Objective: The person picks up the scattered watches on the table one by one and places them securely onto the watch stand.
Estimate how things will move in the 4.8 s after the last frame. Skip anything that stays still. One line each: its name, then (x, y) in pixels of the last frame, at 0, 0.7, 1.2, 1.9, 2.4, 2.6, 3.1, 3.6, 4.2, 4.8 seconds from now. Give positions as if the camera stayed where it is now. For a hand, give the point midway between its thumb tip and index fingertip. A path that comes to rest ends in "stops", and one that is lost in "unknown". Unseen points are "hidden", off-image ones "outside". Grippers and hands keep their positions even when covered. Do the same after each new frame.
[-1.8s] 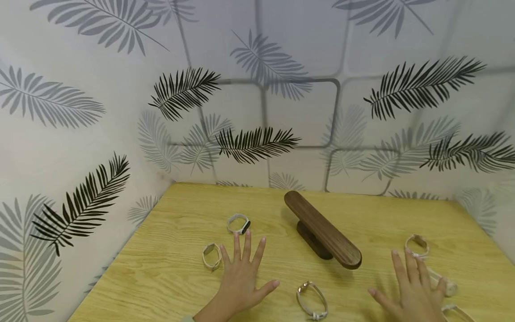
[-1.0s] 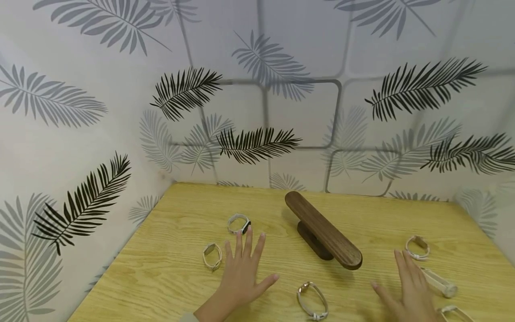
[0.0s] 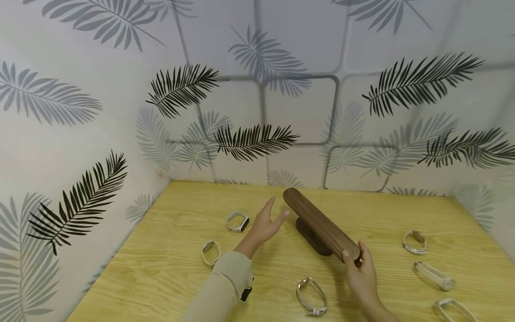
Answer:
left hand: (280, 200) (275, 202) (270, 206) (268, 214) (267, 221) (268, 223) (268, 220) (284, 217) (286, 222) (286, 222)
right hand: (348, 238) (349, 239) (354, 231) (356, 225) (355, 223) (355, 222) (361, 221) (309, 257) (307, 276) (318, 271)

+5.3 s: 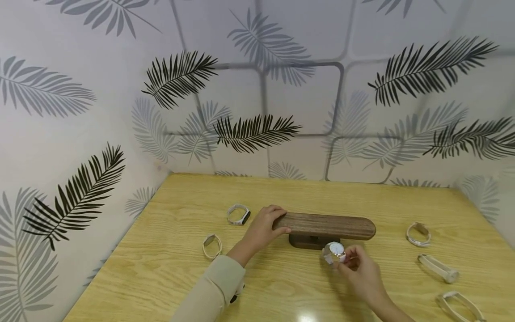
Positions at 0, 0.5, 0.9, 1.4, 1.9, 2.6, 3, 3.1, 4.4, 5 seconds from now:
white round-faced watch with white strap: (334, 253) (363, 254) (382, 246) (381, 232) (376, 229) (371, 228) (374, 230) (374, 229) (370, 228) (367, 229)
right hand: (334, 253) (356, 255) (375, 248) (373, 232) (370, 230) (366, 228) (365, 227) (365, 226) (361, 223) (357, 224)

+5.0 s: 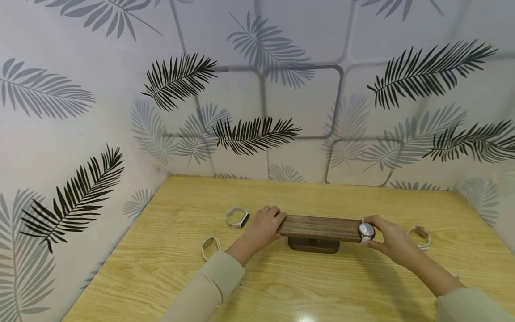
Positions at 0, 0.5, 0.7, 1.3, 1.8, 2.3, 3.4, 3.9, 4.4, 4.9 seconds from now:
white round-faced watch with white strap: (366, 232) (364, 231) (360, 232) (338, 230) (325, 229) stops
fitness band with black screen and pale strap: (237, 217) (237, 217) (237, 217) (237, 217) (237, 217) (237, 217) (239, 217) (239, 219) (240, 218) (251, 215)
left hand: (284, 221) (284, 221) (284, 221) (284, 221) (283, 221) (283, 221) (243, 222) (241, 223) (245, 222) (251, 217)
right hand: (357, 227) (353, 227) (349, 228) (330, 225) (318, 225) (319, 224) (348, 227) stops

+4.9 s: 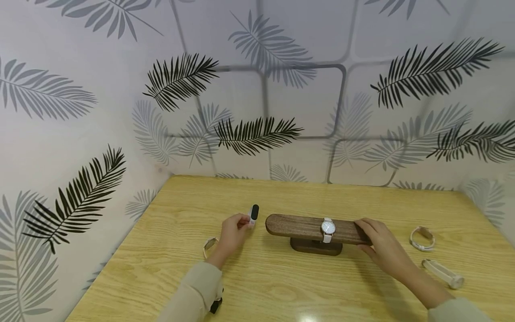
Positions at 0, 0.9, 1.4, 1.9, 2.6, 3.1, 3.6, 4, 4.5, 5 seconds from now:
fitness band with black screen and pale strap: (253, 216) (266, 222) (269, 223) (270, 224) (276, 224) (286, 225) (301, 227) (310, 228) stops
left hand: (253, 218) (266, 226) (270, 228) (270, 218) (277, 219) (286, 220) (300, 221) (308, 222) (310, 222) (288, 221)

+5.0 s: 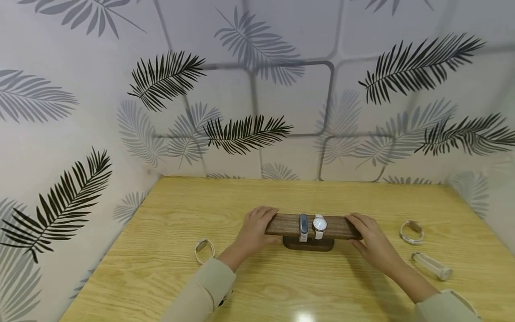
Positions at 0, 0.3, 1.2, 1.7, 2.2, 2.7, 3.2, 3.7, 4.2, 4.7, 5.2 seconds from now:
cream round-faced watch with cream strap: (432, 266) (432, 266) (432, 266) (432, 264) (433, 264) (433, 264) (434, 263) (426, 262) (398, 254) (378, 239) (373, 230)
right hand: (341, 223) (341, 223) (395, 232) (425, 250) unknown

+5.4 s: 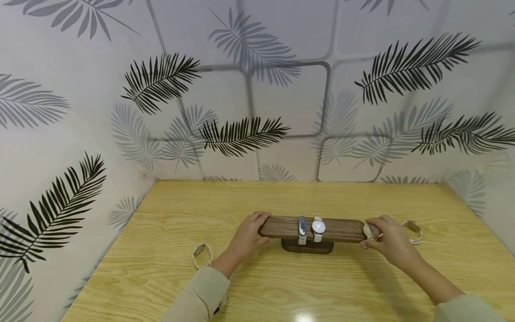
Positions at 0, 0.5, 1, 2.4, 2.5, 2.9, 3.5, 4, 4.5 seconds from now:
cream round-faced watch with cream strap: (369, 232) (368, 231) (368, 232) (354, 231) (352, 231) (345, 231) (335, 230) stops
right hand: (357, 227) (359, 226) (358, 228) (345, 228) (344, 228) (336, 229) (328, 227) (327, 226) (334, 224)

